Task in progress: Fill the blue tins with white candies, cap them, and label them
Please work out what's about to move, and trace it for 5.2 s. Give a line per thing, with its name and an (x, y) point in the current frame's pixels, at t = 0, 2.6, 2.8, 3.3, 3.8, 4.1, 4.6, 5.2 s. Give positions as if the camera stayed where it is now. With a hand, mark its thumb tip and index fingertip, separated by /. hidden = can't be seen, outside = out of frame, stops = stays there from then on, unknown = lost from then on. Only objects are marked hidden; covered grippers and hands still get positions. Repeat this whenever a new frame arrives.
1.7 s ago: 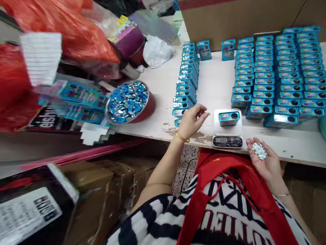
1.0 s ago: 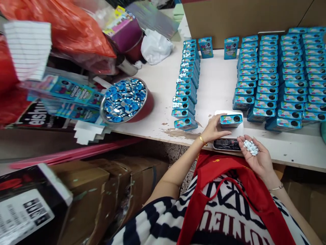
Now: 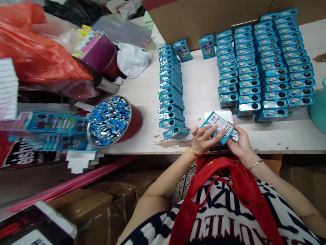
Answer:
left hand: (217, 138)/(223, 135) (202, 136)/(202, 134) stops

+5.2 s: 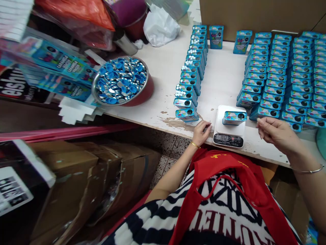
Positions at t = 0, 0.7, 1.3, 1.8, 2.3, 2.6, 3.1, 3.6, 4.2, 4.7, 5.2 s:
blue candy tin: (234, 118) (234, 118) (231, 57) (243, 45) stops
blue candy tin: (216, 37) (216, 37) (216, 37) (216, 37) (218, 35) (234, 101) (235, 116) (235, 116) (235, 116) (235, 116) (234, 121)
handful of white candies: hidden hidden hidden hidden (266, 149) (258, 150) (254, 156) hidden hidden (247, 131) (244, 131)
left hand: (211, 126)/(212, 126) (226, 130)/(220, 111) (228, 60)/(229, 53) (229, 31)/(231, 18) (217, 35)/(219, 26) (232, 102)/(235, 94) (236, 121)/(236, 107) (208, 129)/(209, 127) (222, 123)/(220, 111) (235, 123)/(236, 110) (231, 126)/(237, 122)
right hand: (257, 119)/(259, 129) (250, 126)/(246, 134) (268, 146)/(261, 153) unknown

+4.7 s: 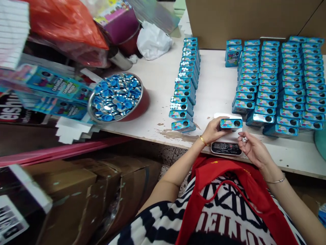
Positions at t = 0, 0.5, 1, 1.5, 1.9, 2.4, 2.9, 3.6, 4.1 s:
blue candy tin: (231, 125) (231, 129) (229, 132) (231, 135) (213, 75) (233, 61) stops
blue candy tin: (183, 126) (183, 126) (183, 126) (183, 126) (183, 126) (183, 126) (182, 121) (234, 124) (231, 127)
handful of white candies: (244, 140) (241, 139) (243, 141) (251, 142) (257, 142) (251, 146) (246, 148) hidden hidden
left hand: (231, 132)/(232, 118) (227, 135)/(233, 131) (223, 134)/(229, 128) (230, 139)/(230, 131) (217, 89)/(208, 77) (232, 62)/(231, 51) (192, 116)/(190, 110) (233, 128)/(232, 127) (215, 120)/(213, 117)
right hand: (246, 132)/(241, 134) (242, 133)/(239, 132) (244, 136)/(239, 136) (245, 129)/(237, 127) (255, 131)/(247, 131) (258, 135)/(250, 135) (246, 142)/(240, 143) (251, 155)/(247, 152) (249, 154)/(245, 151)

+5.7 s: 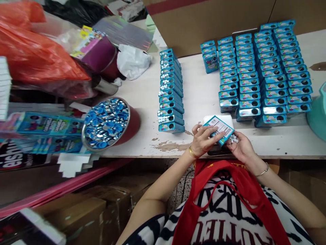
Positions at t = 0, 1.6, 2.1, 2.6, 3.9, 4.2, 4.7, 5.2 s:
handful of white candies: (233, 139) (269, 149) (270, 149) (268, 149) (254, 144) (236, 141) (233, 140) (236, 139)
right hand: (232, 131)/(230, 130) (275, 142)/(264, 140) (274, 143)/(265, 141) (270, 143)/(264, 140) (252, 138)/(249, 137) (235, 132)/(230, 133) (231, 131)/(229, 131) (234, 131)/(233, 133)

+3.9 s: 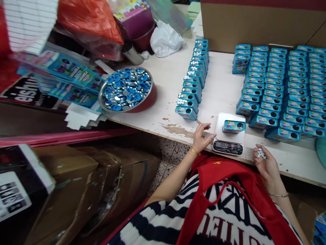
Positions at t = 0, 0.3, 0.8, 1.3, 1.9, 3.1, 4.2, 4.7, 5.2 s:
handful of white candies: (261, 153) (247, 144) (244, 143) (247, 143) (255, 148) (247, 151) (257, 150) stops
left hand: (216, 135)/(212, 125) (233, 136)/(231, 120) (232, 137)/(238, 137) (228, 132)/(231, 126) (217, 121)/(219, 114) (245, 148)/(246, 145) (229, 120)/(228, 117) (227, 119)/(226, 116) (230, 121)/(229, 117)
right hand: (262, 147)/(258, 146) (250, 135)/(243, 136) (244, 134)/(242, 134) (248, 135)/(245, 137) (257, 142)/(253, 138) (249, 144)/(246, 137) (259, 144)/(254, 137) stops

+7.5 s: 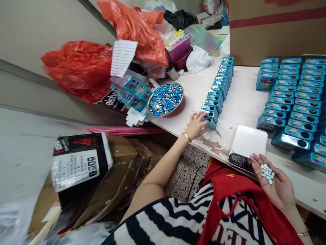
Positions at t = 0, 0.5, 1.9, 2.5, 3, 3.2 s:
blue candy tin: (208, 121) (256, 140) (266, 148) (264, 149) (257, 149) (256, 150)
handful of white candies: (267, 173) (276, 181) (272, 164) (270, 163) stops
left hand: (209, 129)/(208, 124) (255, 144)/(254, 140) (253, 150)/(263, 147) (253, 154)/(263, 157) (248, 152)/(256, 153) (247, 153)/(254, 154)
right hand: (269, 167)/(261, 155) (279, 175)/(271, 162) (277, 155)/(277, 154) (271, 152)/(270, 148) (269, 152)/(269, 148) (269, 152)/(268, 147)

